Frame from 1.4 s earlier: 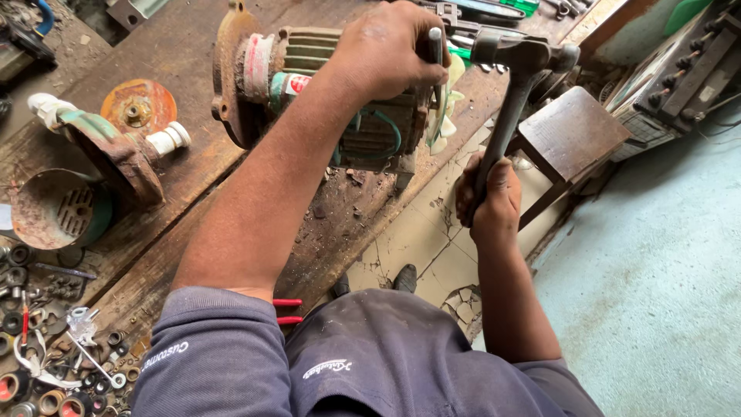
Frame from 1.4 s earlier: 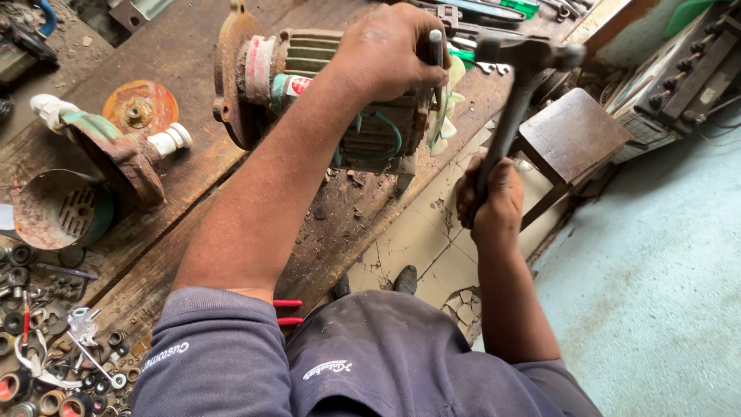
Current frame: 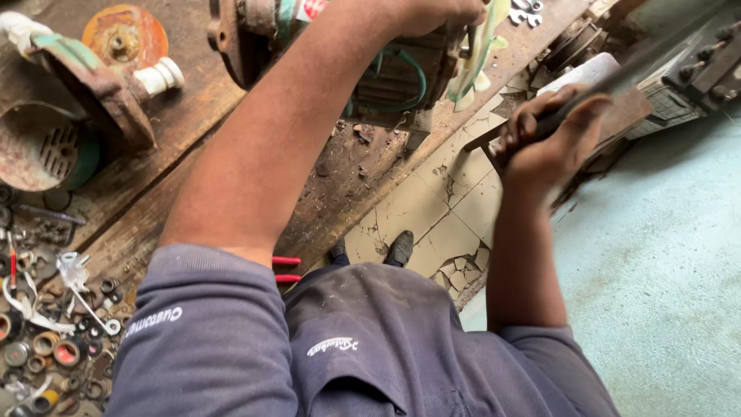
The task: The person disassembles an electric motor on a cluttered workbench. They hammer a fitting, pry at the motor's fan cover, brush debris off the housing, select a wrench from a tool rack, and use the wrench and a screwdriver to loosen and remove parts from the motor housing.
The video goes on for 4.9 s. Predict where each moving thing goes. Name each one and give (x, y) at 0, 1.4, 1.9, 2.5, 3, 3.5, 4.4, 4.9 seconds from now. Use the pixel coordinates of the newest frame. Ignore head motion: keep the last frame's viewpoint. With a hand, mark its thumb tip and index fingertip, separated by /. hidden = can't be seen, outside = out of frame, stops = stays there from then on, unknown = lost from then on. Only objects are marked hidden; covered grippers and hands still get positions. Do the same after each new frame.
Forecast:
ball-peen hammer: (596, 90) (534, 26) (609, 80) (563, 81) (555, 92) (567, 112) (550, 108) (540, 56)
steel chisel: (472, 37) (472, 3) (473, 2) (469, 15) (469, 15) (469, 15) outside outside
left hand: (475, 6)/(444, 3) (483, 16)/outside (478, 15)/outside (434, 20)/outside (373, 364)/(312, 243) (426, 45)/outside (478, 19)/(476, 5) (458, 19)/(469, 3)
right hand: (595, 114)/(545, 117) (512, 93)/(502, 107) (585, 115)/(557, 130) (556, 123)/(521, 136) (546, 134)/(520, 145) (550, 156)/(530, 165) (533, 150)/(515, 142) (534, 103)/(505, 109)

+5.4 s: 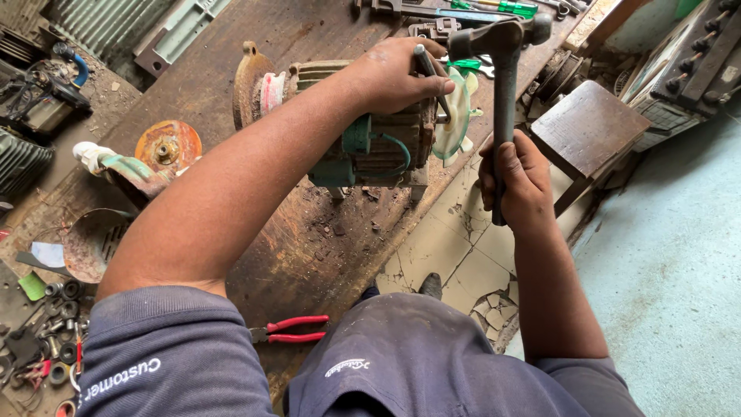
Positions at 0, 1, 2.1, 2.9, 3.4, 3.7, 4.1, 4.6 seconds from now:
ball-peen hammer: (504, 107) (507, 97) (605, 199) (462, 107) hidden hidden hidden (473, 118)
steel chisel: (433, 79) (433, 77) hidden (434, 282) (455, 284) (457, 283) (461, 287) (473, 257)
pale green plastic motor fan: (455, 114) (455, 114) (455, 114) (455, 114) (455, 114) (466, 215) (461, 230) (503, 213)
left hand: (448, 89)/(436, 57) (447, 86)/(441, 50) (451, 65)/(444, 70) (443, 283)/(441, 295) (469, 280)/(463, 284) (471, 282)/(466, 283) (473, 281)/(468, 285) (488, 247)/(479, 234)
right hand: (509, 144)/(488, 155) (497, 124)/(488, 137) (585, 230)/(577, 234) (470, 127)/(470, 111) (484, 233)/(490, 228) (476, 210)/(481, 205) (479, 226)/(475, 225) (556, 216)/(542, 228)

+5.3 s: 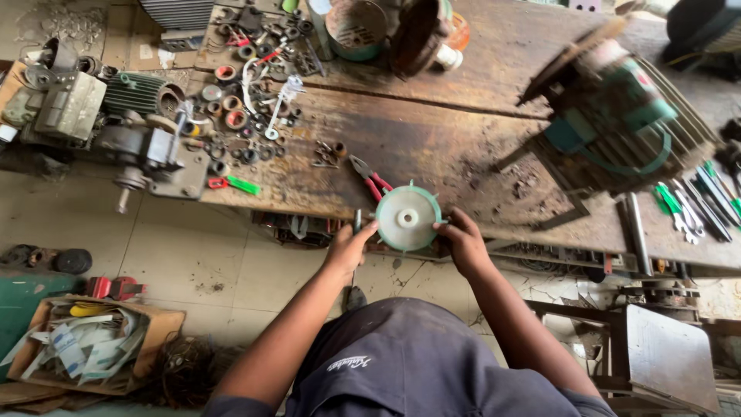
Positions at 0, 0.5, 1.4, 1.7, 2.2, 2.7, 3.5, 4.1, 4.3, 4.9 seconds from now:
ball-peen hammer: (637, 232) (637, 232) (637, 232) (637, 232) (637, 232) (640, 219) (683, 229) (639, 213) (678, 251) (681, 224)
steel chisel: (358, 224) (317, 235) (449, 227) (559, 276) (656, 207) (652, 201) stops
pale green plastic motor fan: (408, 218) (385, 89) (359, 31) stops
left hand: (376, 222)/(370, 232) (332, 227)/(335, 231) (461, 229)/(469, 225) (587, 267)/(583, 248) (580, 254)/(580, 251) (572, 248)/(569, 247) (687, 206)/(697, 183) (631, 149)/(644, 121) (559, 141)/(564, 119) (423, 276)/(417, 266)
right hand: (436, 222)/(436, 218) (391, 75)/(393, 73) (448, 277)/(457, 248) (553, 291)/(555, 270) (654, 221)/(663, 198) (621, 240)/(634, 224) (646, 249)/(659, 231) (619, 237)/(622, 223) (647, 264)/(646, 251) (649, 246)/(654, 230)

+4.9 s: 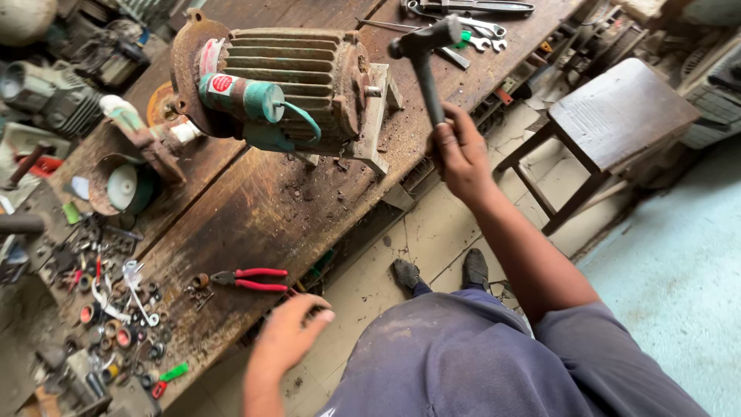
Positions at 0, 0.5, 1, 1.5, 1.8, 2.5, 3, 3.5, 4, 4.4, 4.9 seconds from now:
ball-peen hammer: (431, 95) (401, 95) (393, 98) (392, 102) (393, 102) (393, 101) (396, 96) (401, 86) (484, 118) (503, 148) (500, 138)
left hand: (327, 316)/(323, 309) (351, 379)/(354, 392) (350, 376)/(355, 385) (352, 372)/(357, 383) (351, 368)/(357, 378) (349, 381)/(352, 391) (350, 375)/(352, 388) (356, 368)/(358, 380) (364, 347)/(366, 358) (389, 325)/(390, 333) (385, 309)/(386, 317)
right hand: (438, 128)/(433, 108) (411, 123)/(407, 106) (403, 132)/(397, 114) (393, 133)/(387, 118) (398, 130)/(393, 113) (397, 124)/(396, 106) (397, 124)/(396, 105) (400, 121)/(396, 102) (482, 142)/(478, 133) (508, 178)/(512, 161) (513, 169)/(514, 160)

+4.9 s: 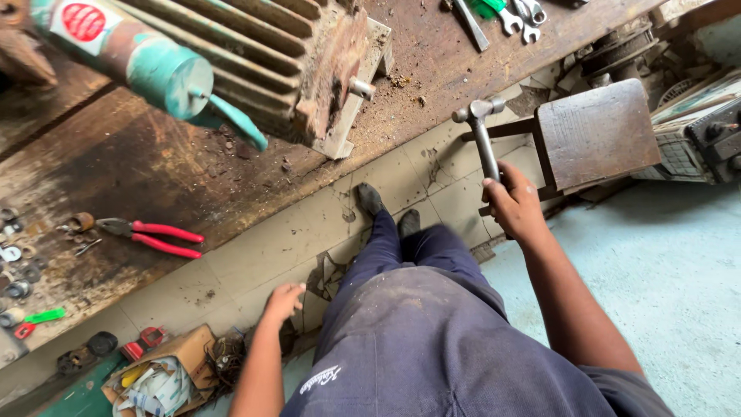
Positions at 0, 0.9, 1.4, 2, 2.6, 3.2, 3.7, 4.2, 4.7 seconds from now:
ball-peen hammer: (486, 151) (434, 15) outside outside outside outside outside outside (452, 121)
left hand: (312, 275)/(312, 281) (378, 269)/(381, 275) (386, 275)/(391, 280) (384, 248)/(384, 252) (376, 219)/(392, 207) (373, 215)/(418, 136) (377, 245)/(360, 235) (359, 231)/(318, 205) (323, 113)/(317, 119)
right hand: (485, 182)/(489, 169) (444, 62)/(431, 25) (413, 6)/outside (487, 90)/(488, 71) (442, 163)/(431, 124) (452, 218)/(413, 182) (462, 44)/(470, 17) outside (442, 141)/(452, 122)

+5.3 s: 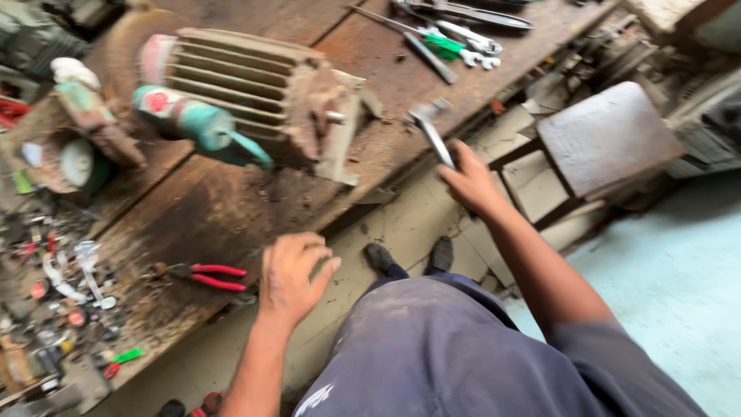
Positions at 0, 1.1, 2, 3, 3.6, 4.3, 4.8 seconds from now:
ball-peen hammer: (440, 148) (391, 76) stops
orange-handled paintbrush: hidden hidden (578, 81) (396, 152) (402, 148) (395, 168) (378, 167)
left hand: (337, 263)/(326, 255) (473, 227)/(468, 210) (453, 242)/(446, 229) (352, 267)/(361, 259) (341, 312)/(343, 321) (346, 312)/(348, 314) (346, 306)/(349, 310)
right hand: (438, 165)/(445, 153) (537, 76)/(558, 61) (571, 74)/(575, 65) (436, 169)/(425, 147) (421, 165)/(408, 149) (416, 165)/(408, 150) (414, 181)/(402, 169)

